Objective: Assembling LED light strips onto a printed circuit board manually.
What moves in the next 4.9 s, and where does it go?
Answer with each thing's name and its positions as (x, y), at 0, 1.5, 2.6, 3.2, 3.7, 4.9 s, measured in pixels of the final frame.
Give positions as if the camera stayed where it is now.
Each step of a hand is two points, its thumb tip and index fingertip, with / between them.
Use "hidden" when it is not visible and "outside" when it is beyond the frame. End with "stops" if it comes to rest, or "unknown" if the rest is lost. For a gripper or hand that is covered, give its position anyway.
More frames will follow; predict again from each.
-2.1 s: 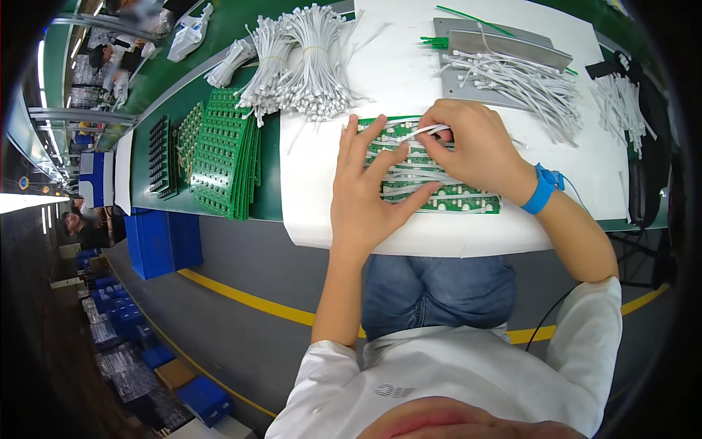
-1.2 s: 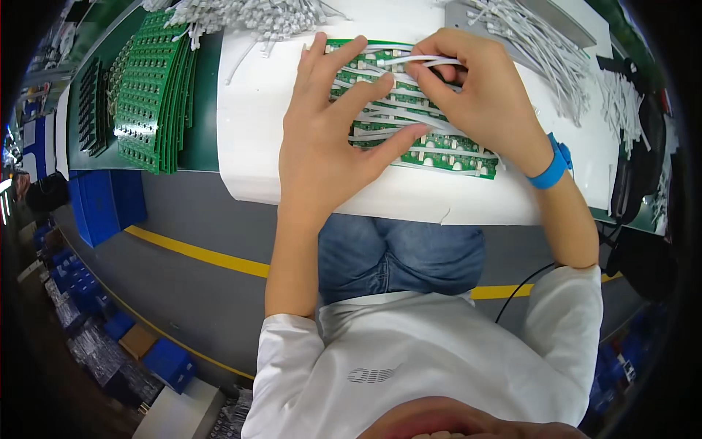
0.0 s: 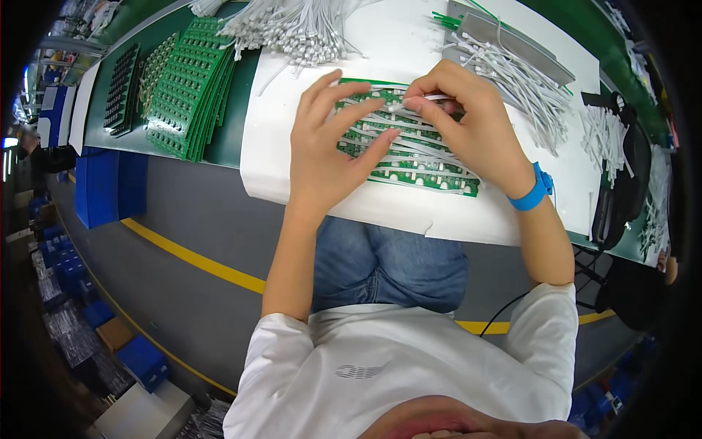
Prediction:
green circuit board with white wires: (408, 136) (405, 134) (395, 132) (386, 124) (384, 133) (417, 143)
white wire with connector: (441, 98) (431, 118) (407, 115) (402, 108) (398, 102) (440, 87)
left hand: (388, 133)/(380, 107) (389, 143)/(386, 116) (385, 168)/(375, 120) (370, 163)/(366, 118) (372, 165)/(369, 118) (391, 181)/(382, 131)
right hand: (408, 109)/(413, 101) (410, 125)/(413, 119) (397, 115)/(401, 112) (382, 135)/(388, 119) (387, 109)/(391, 105) (424, 62)/(419, 83)

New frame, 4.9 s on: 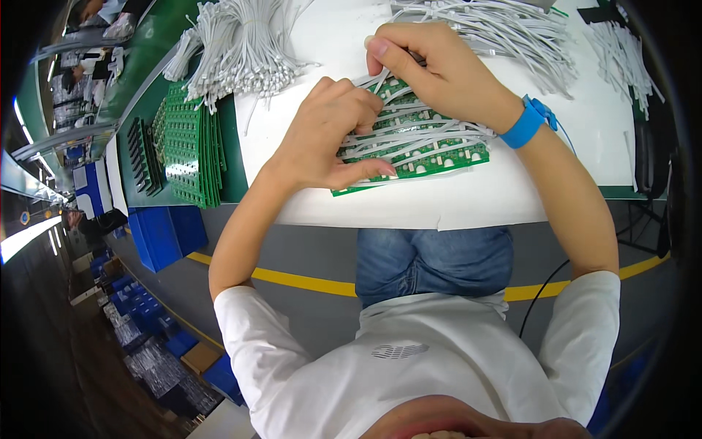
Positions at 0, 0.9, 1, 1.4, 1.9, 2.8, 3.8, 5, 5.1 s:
green circuit board with white wires: (404, 132) (397, 122) (397, 121) (398, 120) (395, 122) (388, 128) (394, 122) (382, 118) (379, 116)
white wire with connector: hidden hidden hidden (471, 4) (462, 47) (412, 113) hidden hidden hidden
white wire with connector: hidden hidden hidden hidden hidden hidden (496, 16) (427, 90) (416, 102)
left hand: (389, 178)/(361, 133) (380, 178)/(358, 120) (386, 179)/(351, 98) (394, 169)/(355, 95) (392, 173)/(368, 121) (391, 178)/(367, 138) (388, 171)/(362, 134) (407, 158)/(370, 122) (400, 146)/(372, 128)
right hand: (367, 50)/(381, 70) outside (451, 5)/outside (451, 5)/outside (422, 53)/(419, 40) (394, 123)/(394, 117) (475, 16)/(486, 6) (432, 91)/(421, 86) (426, 103)/(416, 97)

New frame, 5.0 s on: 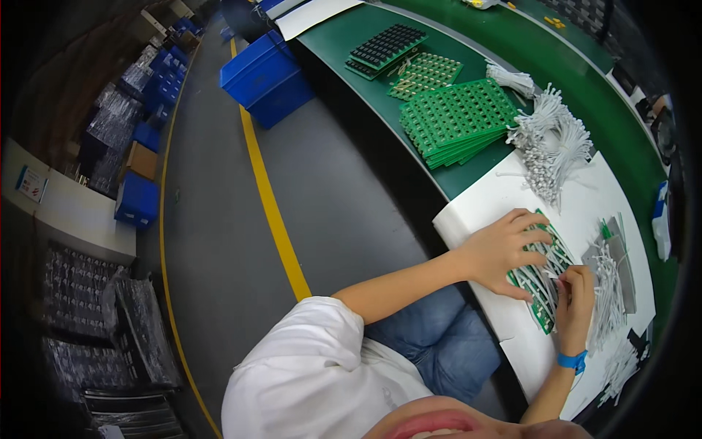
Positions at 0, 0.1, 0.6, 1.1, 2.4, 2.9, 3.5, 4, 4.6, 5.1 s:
white wire with connector: (562, 283) (553, 281) (547, 280) (550, 282) (547, 282) (571, 264) (549, 264) (564, 277) (561, 288) (553, 282)
left hand: (526, 298)/(539, 264) (532, 290)/(538, 268) (532, 280)/(532, 271) (531, 281)/(534, 272) (528, 275)/(533, 267) (522, 266)/(537, 233) (521, 252)/(532, 250) (503, 270)/(527, 254) (508, 289)/(528, 265) (509, 288)/(522, 269)
right hand: (560, 285)/(564, 279) (553, 286)/(558, 280) (547, 285)/(550, 279) (547, 288)/(552, 284) (542, 285)/(546, 279) (560, 253)/(563, 250) (542, 264)/(546, 255) (552, 269)/(557, 269) (546, 283)/(550, 285) (542, 278)/(544, 279)

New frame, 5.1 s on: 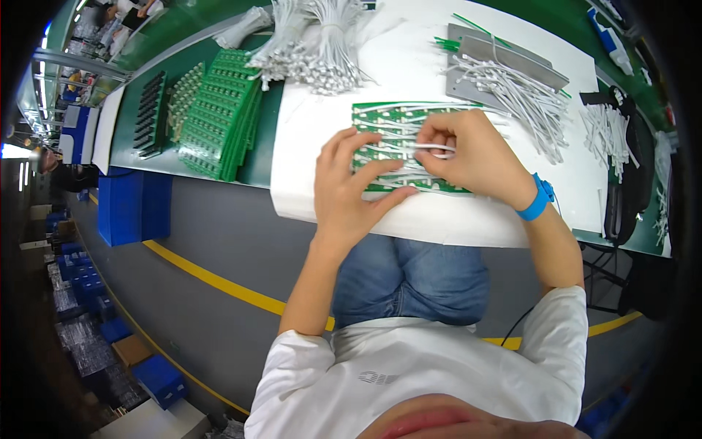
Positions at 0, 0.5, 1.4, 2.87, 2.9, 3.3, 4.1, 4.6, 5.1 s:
white wire with connector: (441, 147) (440, 151) (423, 151) (436, 139) (435, 137) (439, 148) (441, 155) (430, 156) (427, 147)
left hand: (407, 192)/(397, 167) (413, 193)/(402, 168) (421, 190)/(401, 168) (431, 180)/(411, 165) (430, 179)/(411, 164) (428, 181)/(409, 171) (423, 191)/(404, 172) (426, 190)/(407, 168) (418, 187)/(401, 168)
right hand: (424, 157)/(430, 153) (423, 153)/(429, 151) (425, 159)/(424, 149) (437, 146)/(437, 143) (436, 145)/(437, 142) (434, 152)/(435, 145) (428, 157)/(428, 143) (431, 158)/(428, 146) (420, 156)/(425, 147)

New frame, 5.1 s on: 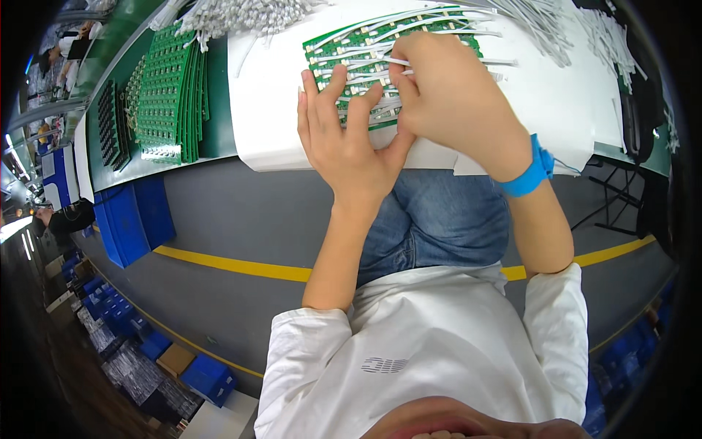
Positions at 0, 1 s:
white wire with connector: (404, 63) (403, 77)

